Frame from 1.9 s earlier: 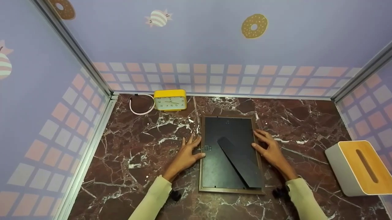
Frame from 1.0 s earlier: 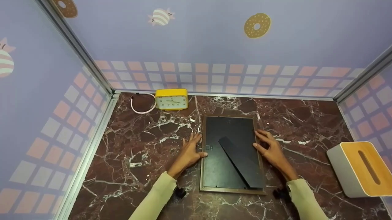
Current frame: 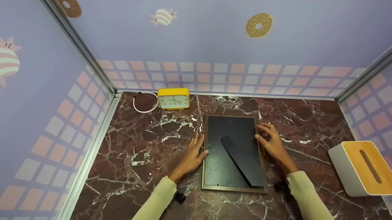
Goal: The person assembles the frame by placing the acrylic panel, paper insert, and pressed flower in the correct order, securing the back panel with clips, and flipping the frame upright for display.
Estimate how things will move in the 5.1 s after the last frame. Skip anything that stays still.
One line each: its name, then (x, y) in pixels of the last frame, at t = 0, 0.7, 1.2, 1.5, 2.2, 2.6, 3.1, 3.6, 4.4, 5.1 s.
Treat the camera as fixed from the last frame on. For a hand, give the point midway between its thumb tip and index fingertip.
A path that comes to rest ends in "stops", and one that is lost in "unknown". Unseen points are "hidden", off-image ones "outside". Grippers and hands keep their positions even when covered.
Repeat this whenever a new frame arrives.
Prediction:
left hand: (204, 140) (204, 140) (204, 140) (204, 140) (203, 140) (204, 140) (204, 140) (204, 140) (203, 139) (207, 126)
right hand: (254, 128) (234, 119) (219, 120) (219, 119) (219, 118) (219, 118) (219, 119) (238, 116) (253, 127) (253, 128)

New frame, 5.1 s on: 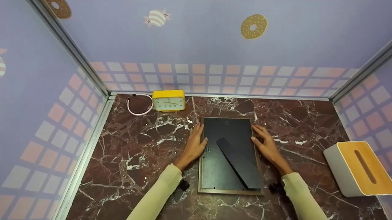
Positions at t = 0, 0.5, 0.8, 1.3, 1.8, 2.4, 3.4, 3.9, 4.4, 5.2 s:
brown wooden picture frame: (229, 154) (229, 154) (229, 154) (229, 154) (229, 154) (229, 154) (229, 154) (230, 148) (229, 142) (226, 123)
left hand: (203, 129) (202, 128) (202, 128) (202, 129) (201, 132) (200, 132) (200, 133) (200, 127) (197, 124) (193, 111)
right hand: (249, 129) (249, 129) (249, 129) (249, 129) (252, 133) (244, 146) (237, 159) (238, 156) (238, 151) (237, 137)

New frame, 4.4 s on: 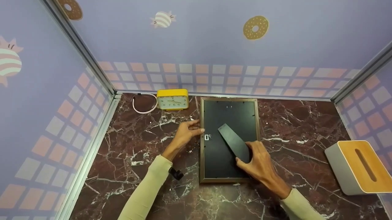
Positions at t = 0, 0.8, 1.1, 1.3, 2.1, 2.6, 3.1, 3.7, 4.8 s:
brown wooden picture frame: (231, 139) (229, 120) (229, 112) (230, 108) (237, 113) (237, 118) (236, 119) (235, 119) (236, 128)
left hand: (200, 122) (196, 109) (196, 107) (199, 109) (212, 125) (218, 133) (216, 134) (220, 136) (206, 113)
right hand: (239, 149) (239, 134) (240, 130) (240, 130) (242, 140) (246, 144) (239, 135) (239, 126) (266, 127)

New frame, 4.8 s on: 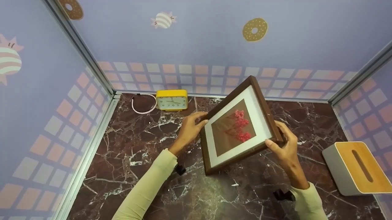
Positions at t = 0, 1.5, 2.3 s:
left hand: (205, 114) (199, 120) (195, 133)
right hand: (265, 128) (254, 149) (258, 133)

